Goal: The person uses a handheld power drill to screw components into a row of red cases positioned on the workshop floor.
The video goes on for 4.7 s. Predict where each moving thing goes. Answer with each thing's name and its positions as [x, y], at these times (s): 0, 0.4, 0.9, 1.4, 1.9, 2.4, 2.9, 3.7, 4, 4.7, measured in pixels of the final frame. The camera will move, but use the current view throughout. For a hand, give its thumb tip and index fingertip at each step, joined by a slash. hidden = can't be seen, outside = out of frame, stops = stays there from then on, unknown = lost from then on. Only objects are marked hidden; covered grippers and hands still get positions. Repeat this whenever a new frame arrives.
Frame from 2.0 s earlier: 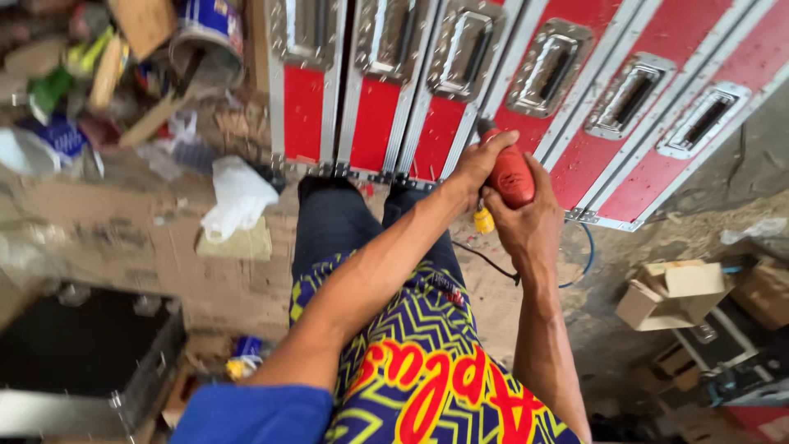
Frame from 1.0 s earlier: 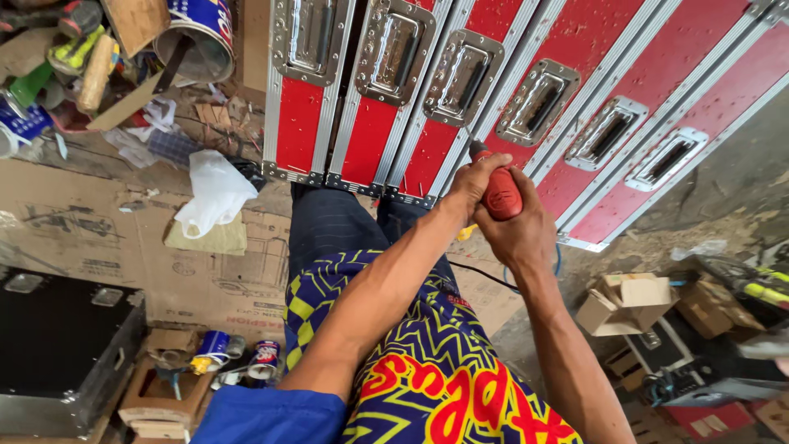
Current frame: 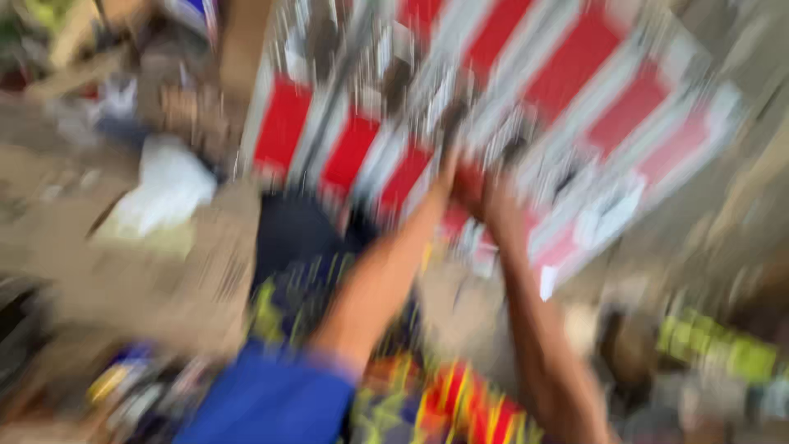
red corded power drill: [469, 183] [485, 230] [450, 203] [449, 197] [442, 201] [441, 203] [445, 201] [451, 187] [450, 194] [446, 198]
left hand: [477, 141]/[485, 154] [485, 185]/[488, 194] [453, 165]/[460, 176] [452, 160]/[458, 173] [444, 162]/[453, 173] [444, 166]/[450, 176] [447, 161]/[454, 171] [451, 150]/[460, 160] [451, 154]/[458, 165] [447, 158]/[456, 169]
right hand: [454, 204]/[480, 166] [463, 249]/[496, 206] [425, 226]/[455, 182] [423, 221]/[447, 177] [418, 225]/[446, 176] [415, 224]/[444, 176] [421, 223]/[448, 174] [424, 219]/[444, 168] [424, 223]/[444, 173] [426, 229]/[443, 170]

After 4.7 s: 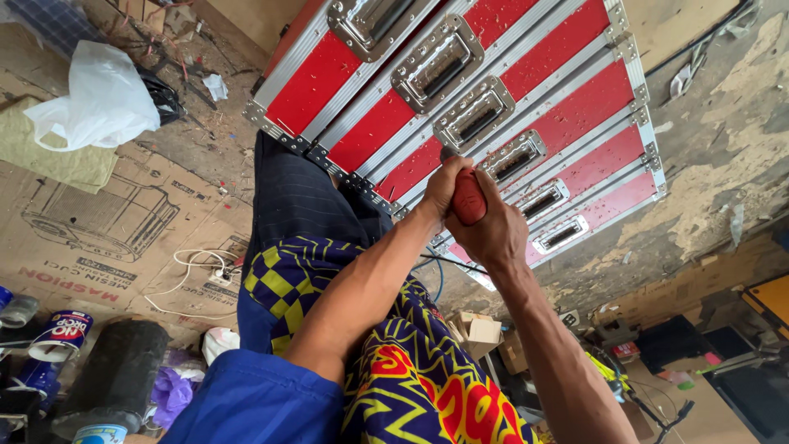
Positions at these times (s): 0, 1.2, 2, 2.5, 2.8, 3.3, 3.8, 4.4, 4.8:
red corded power drill: [466, 195] [501, 203] [564, 146] [564, 144] [565, 141] [554, 142] [548, 150] stops
left hand: [469, 159]/[473, 171] [499, 163]/[497, 174] [562, 111]/[560, 131] [560, 109]/[559, 132] [559, 108]/[560, 129] [547, 108]/[550, 126] [543, 117]/[542, 130] stops
right hand: [449, 219]/[477, 170] [479, 219]/[508, 173] [544, 154]/[558, 136] [545, 153]/[559, 134] [547, 149]/[561, 128] [540, 152]/[562, 123] [536, 158]/[562, 128] stops

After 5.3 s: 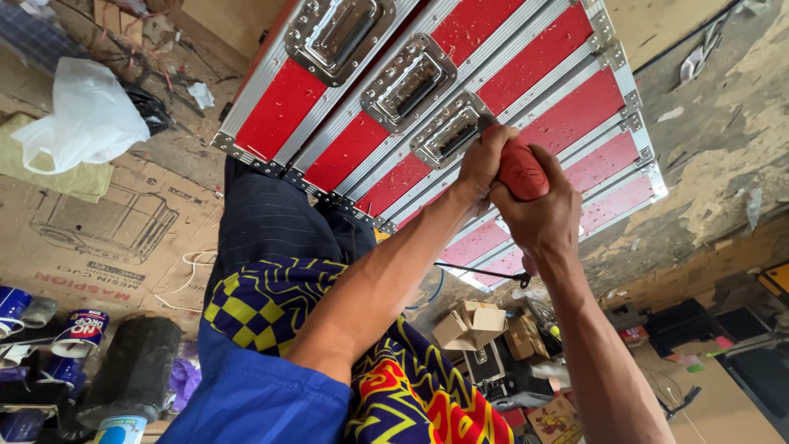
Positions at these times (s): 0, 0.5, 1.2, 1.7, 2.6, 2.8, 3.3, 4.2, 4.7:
red corded power drill: [518, 168] [517, 168] [513, 173] [518, 171] [514, 140] [547, 194] [558, 208] [552, 196] [542, 198]
left hand: [511, 129]/[515, 144] [509, 130]/[515, 145] [505, 133]/[511, 146] [510, 131]/[516, 147] [500, 110]/[515, 120] [532, 152]/[531, 163] [554, 172]/[549, 186] [546, 163]/[545, 175] [538, 164]/[537, 175]
right hand: [500, 188]/[526, 149] [500, 191]/[523, 148] [493, 195]/[520, 150] [500, 195]/[523, 149] [496, 171]/[525, 126] [521, 215]/[552, 175] [540, 224]/[557, 200] [535, 214]/[557, 190] [528, 214]/[557, 186]

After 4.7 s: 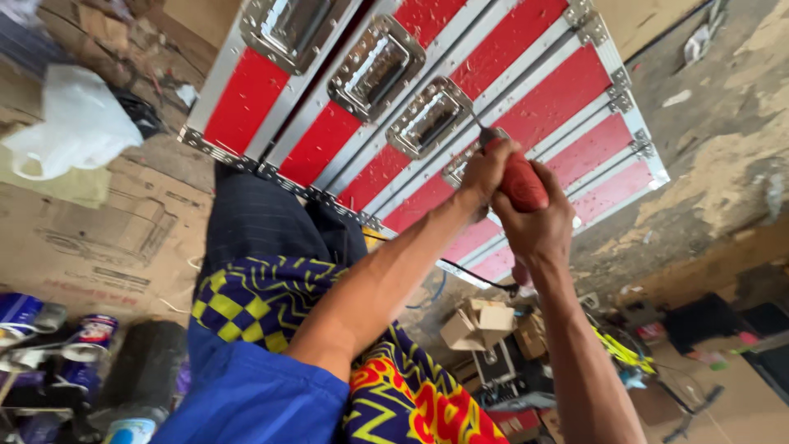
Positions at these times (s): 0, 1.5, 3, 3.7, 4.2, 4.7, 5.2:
red corded power drill: [518, 179] [532, 210] [411, 201] [398, 194] [398, 200] [414, 192] [385, 183]
left hand: [514, 144]/[516, 156] [516, 169]/[516, 172] [408, 162]/[413, 173] [399, 155]/[406, 169] [398, 161]/[407, 176] [413, 159]/[425, 168] [380, 116]/[400, 143]
right hand: [499, 194]/[530, 164] [506, 224]/[529, 196] [386, 224]/[422, 190] [373, 216]/[408, 177] [374, 221]/[412, 181] [390, 210]/[424, 176] [349, 212]/[393, 162]

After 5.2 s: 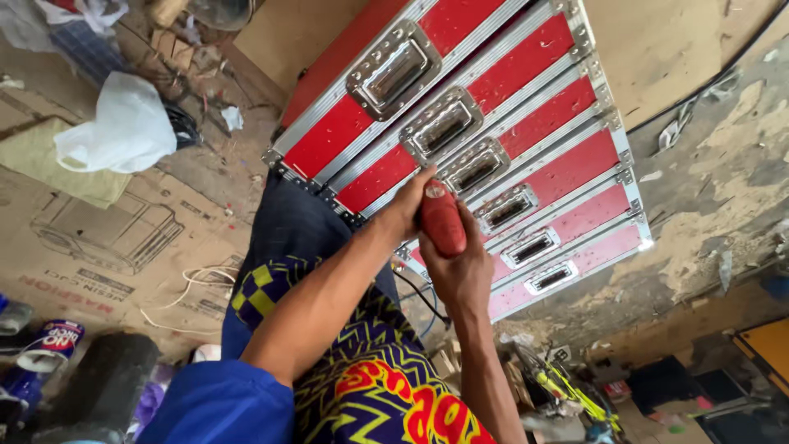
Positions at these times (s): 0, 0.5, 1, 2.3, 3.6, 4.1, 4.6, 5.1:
red corded power drill: [441, 218] [430, 211] [425, 207] [417, 209] [460, 204] [535, 198] [535, 189] [540, 186]
left hand: [436, 164]/[447, 187] [427, 159]/[433, 176] [426, 160]/[433, 177] [428, 178]/[434, 191] [452, 156]/[465, 178] [525, 135]/[543, 160] [513, 132]/[541, 157] [522, 135]/[544, 161]
right hand: [425, 238]/[463, 203] [409, 228]/[443, 193] [403, 225]/[438, 187] [393, 228]/[433, 185] [435, 220]/[465, 187] [522, 212]/[538, 192] [525, 202]/[537, 184] [527, 196]/[542, 176]

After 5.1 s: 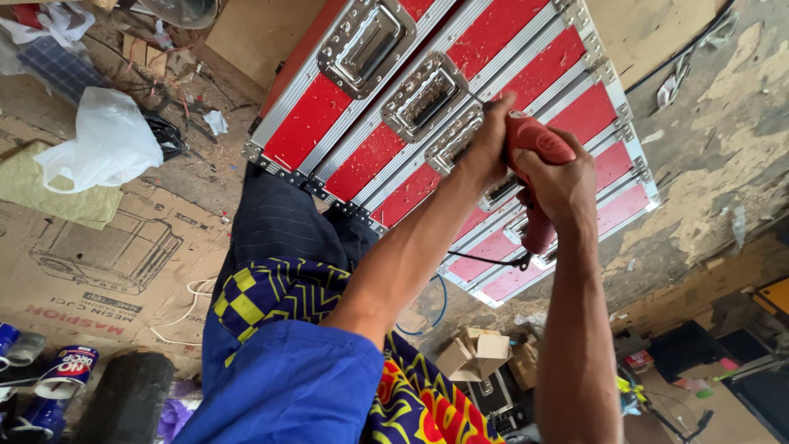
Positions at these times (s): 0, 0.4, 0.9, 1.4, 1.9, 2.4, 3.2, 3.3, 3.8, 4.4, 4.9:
red corded power drill: [535, 146] [532, 138] [515, 147] [518, 141] [506, 131] [511, 121] [499, 117] [482, 91] [515, 109] [499, 110] [494, 107]
left hand: [512, 95]/[538, 121] [518, 108]/[525, 123] [504, 115]/[513, 133] [503, 109]/[517, 124] [483, 76]/[502, 98] [490, 69]/[511, 88] [480, 78]/[493, 95] [471, 68]/[485, 82] [493, 78]/[506, 93] [468, 54]/[491, 76] [462, 55]/[489, 75]
right hand: [522, 154]/[536, 133] [517, 154]/[538, 123] [504, 162]/[527, 126] [506, 155]/[530, 121] [492, 143]/[520, 104] [489, 126]/[515, 96] [475, 123]/[501, 79] [469, 108]/[491, 72] [494, 121]/[515, 76] [470, 115]/[500, 81] [466, 111]/[496, 77]

